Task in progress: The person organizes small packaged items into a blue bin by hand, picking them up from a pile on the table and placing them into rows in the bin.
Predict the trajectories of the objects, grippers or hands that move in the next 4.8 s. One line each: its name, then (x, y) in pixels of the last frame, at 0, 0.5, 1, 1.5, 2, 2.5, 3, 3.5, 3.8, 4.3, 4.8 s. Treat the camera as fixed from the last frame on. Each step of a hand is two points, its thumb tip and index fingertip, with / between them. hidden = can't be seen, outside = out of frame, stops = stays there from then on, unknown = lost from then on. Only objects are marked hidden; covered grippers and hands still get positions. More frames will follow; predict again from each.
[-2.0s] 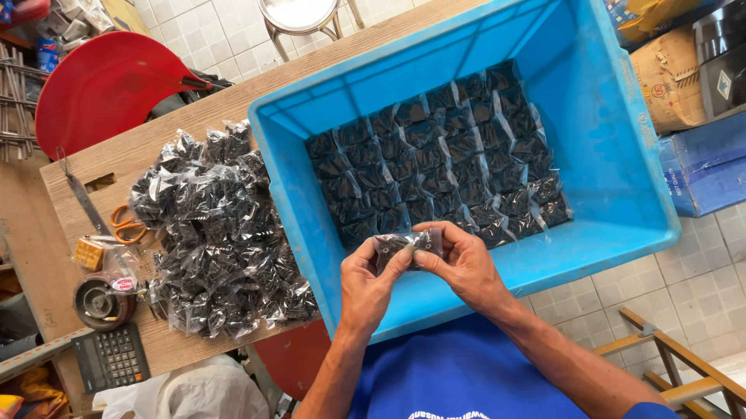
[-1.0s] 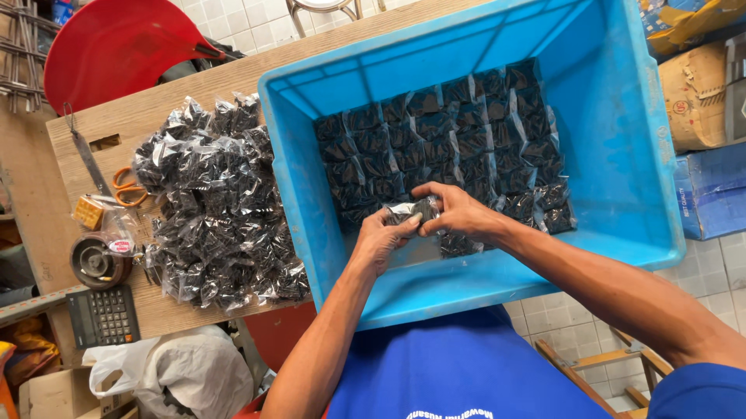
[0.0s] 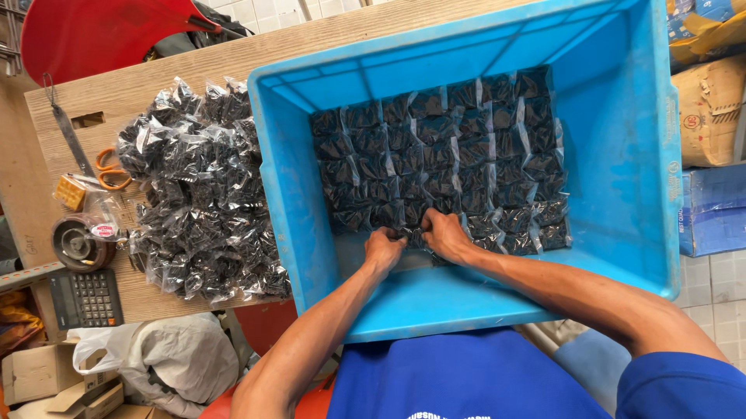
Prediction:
clear packet of black parts: (411, 237) (410, 234) (372, 248) (372, 248) (372, 248) hidden hidden hidden hidden hidden hidden
clear packet of black parts: hidden hidden (281, 269) (277, 253) (269, 246) (282, 289) (384, 257) (392, 274) (406, 259) (401, 269) (403, 263)
left hand: (404, 241)/(394, 235) (398, 231)/(398, 221) (286, 272)/(275, 257) (288, 250)/(287, 252) (266, 253)/(268, 260) (233, 286)/(248, 289) (368, 278)/(372, 245) (411, 298)/(395, 277) (417, 284)/(401, 252) (402, 275)/(392, 246) (389, 256)/(392, 243)
right hand: (424, 235)/(424, 227) (420, 243)/(409, 241) (395, 244)/(387, 228) (347, 275)/(339, 260) (321, 288)/(315, 273) (286, 304)/(293, 272) (395, 257)/(400, 264) (391, 290)/(391, 256) (418, 255)/(420, 247) (409, 267)/(406, 242) (395, 283)/(406, 236)

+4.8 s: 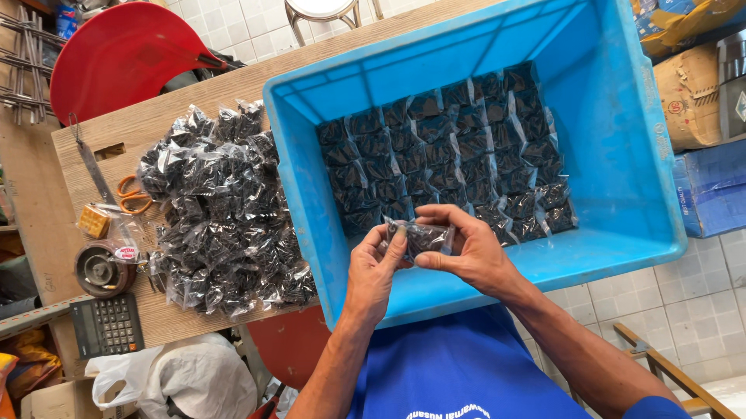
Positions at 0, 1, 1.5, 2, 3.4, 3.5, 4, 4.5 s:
clear packet of black parts: (418, 240) (418, 247) (411, 235) (422, 246) (428, 244) (429, 244) (427, 254) (427, 254)
left hand: (405, 233)/(406, 224) (401, 236)/(411, 231) (418, 239)/(404, 223) (419, 245)/(412, 239) (425, 259)/(413, 251) (421, 250)/(414, 250) (402, 251)/(384, 242) (282, 260)/(259, 267)
right hand: (413, 258)/(418, 215) (415, 256)/(423, 224) (427, 245)/(427, 208) (434, 246)/(436, 243) (428, 223)/(420, 224) (427, 224)/(419, 226) (419, 250)/(412, 239) (389, 251)/(384, 230)

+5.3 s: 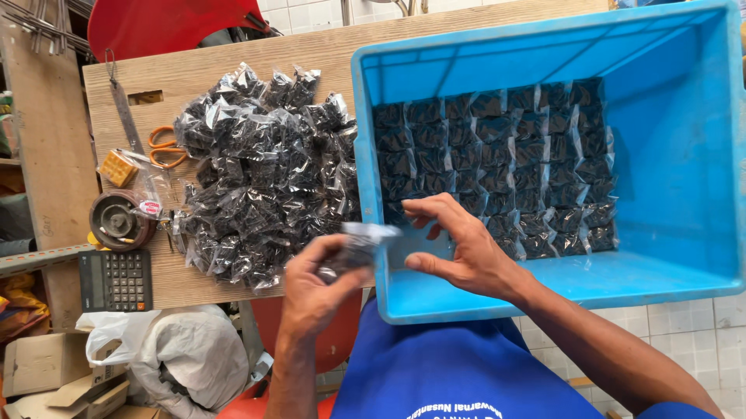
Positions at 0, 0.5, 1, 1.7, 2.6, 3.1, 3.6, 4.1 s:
clear packet of black parts: (357, 248) (461, 228) (452, 210) (428, 234) (430, 224) (433, 225) (433, 225) hidden
left hand: (375, 274)/(356, 239) (466, 236)/(450, 220) (455, 203)/(446, 208) (413, 231)/(391, 232) (422, 224)/(417, 226) (428, 207)/(420, 203) (297, 265)/(289, 275) (281, 261)/(284, 268)
right hand: (410, 262)/(402, 208) (464, 246)/(465, 234) (453, 219)/(454, 211) (445, 231)/(442, 227) (447, 221)/(446, 220) (436, 228)/(435, 225) (432, 231)/(430, 215) (371, 258)/(365, 244)

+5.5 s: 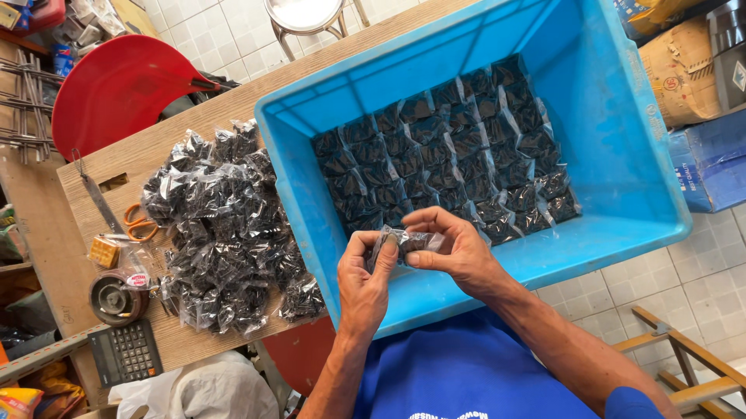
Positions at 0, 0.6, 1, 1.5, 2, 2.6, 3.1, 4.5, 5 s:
clear packet of black parts: (404, 244) (408, 248) (408, 248) (417, 243) (398, 244) (409, 248) (413, 248) (405, 262) (403, 259)
left hand: (394, 239)/(395, 243) (410, 248)/(400, 247) (409, 248)/(398, 238) (396, 243)/(395, 234) (391, 238)/(389, 254) (407, 248)/(407, 260) (413, 254)/(402, 238) (389, 265)/(386, 264) (385, 261)/(383, 260)
right hand: (404, 261)/(405, 223) (410, 266)/(409, 209) (410, 262)/(408, 215) (414, 254)/(410, 221) (408, 262)/(409, 215) (413, 257)/(408, 225) (417, 241)/(413, 222) (413, 264)/(402, 247) (413, 256)/(409, 245)

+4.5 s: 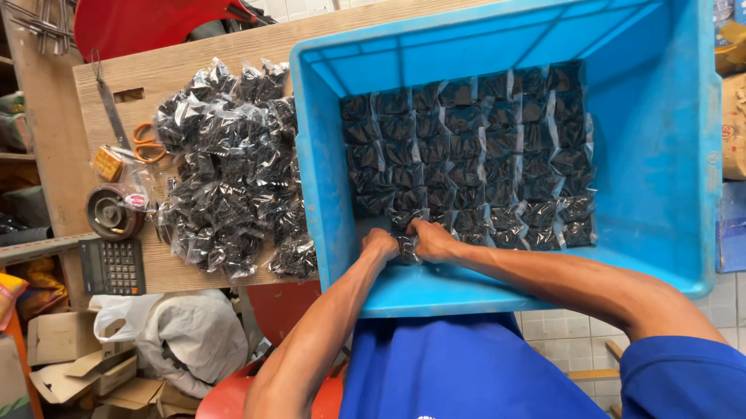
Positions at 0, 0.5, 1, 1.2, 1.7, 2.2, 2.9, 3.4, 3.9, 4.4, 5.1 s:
clear packet of black parts: (407, 248) (406, 245) (398, 249) (394, 250) (383, 255) stops
clear packet of black parts: hidden hidden (286, 261) (286, 261) (295, 258) (277, 257) (317, 259) (388, 246) (398, 238) (408, 239) (373, 227)
left hand: (390, 247)/(386, 245) (387, 242)/(385, 241) (390, 234)/(388, 238) (379, 240)/(383, 210) (306, 268)/(283, 257) (288, 262)/(276, 258) (332, 268)/(316, 232) (377, 248)/(372, 228) (387, 233)/(388, 228) (403, 233)/(403, 235) (368, 229)/(360, 232)
right hand: (416, 252)/(408, 233) (417, 245)/(415, 233) (406, 239)/(405, 232) (410, 244)/(408, 233) (387, 252)/(391, 235) (344, 257)/(344, 241) (342, 255)/(340, 245) (389, 261)/(393, 241) (431, 253)/(408, 211) (415, 241)/(426, 241) (389, 233)/(388, 234)

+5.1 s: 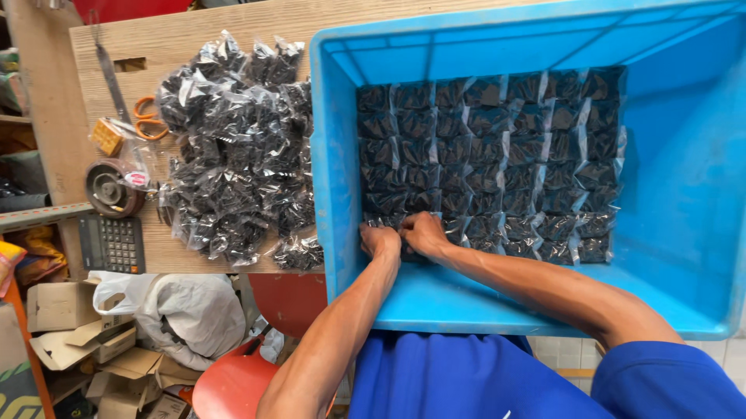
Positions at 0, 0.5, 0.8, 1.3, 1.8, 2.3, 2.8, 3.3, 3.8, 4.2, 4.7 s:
clear packet of black parts: (386, 225) (379, 225) (386, 220) (387, 220) (376, 228) (367, 232) (367, 232) hidden hidden hidden hidden
clear packet of black parts: (290, 254) (290, 254) (290, 254) (290, 254) (290, 254) (295, 251) (260, 251) (307, 282) (395, 284) (416, 283) (412, 282)
left hand: (379, 223)/(371, 226) (370, 230)/(368, 239) (380, 228)/(372, 220) (381, 224)/(378, 212) (251, 228)/(268, 216) (301, 256)/(275, 252) (271, 254)/(262, 255) (319, 302)/(300, 257) (393, 315)/(380, 254) (405, 290)/(396, 251) (406, 280)/(401, 276)
right hand: (401, 230)/(399, 231) (393, 232)/(390, 236) (401, 227)/(402, 221) (401, 223)/(399, 217) (383, 236)/(381, 233) (393, 237)/(389, 229) (355, 246)/(349, 235) (309, 294)/(312, 254) (393, 293)/(393, 259) (407, 303)/(415, 267) (407, 306)/(424, 261)

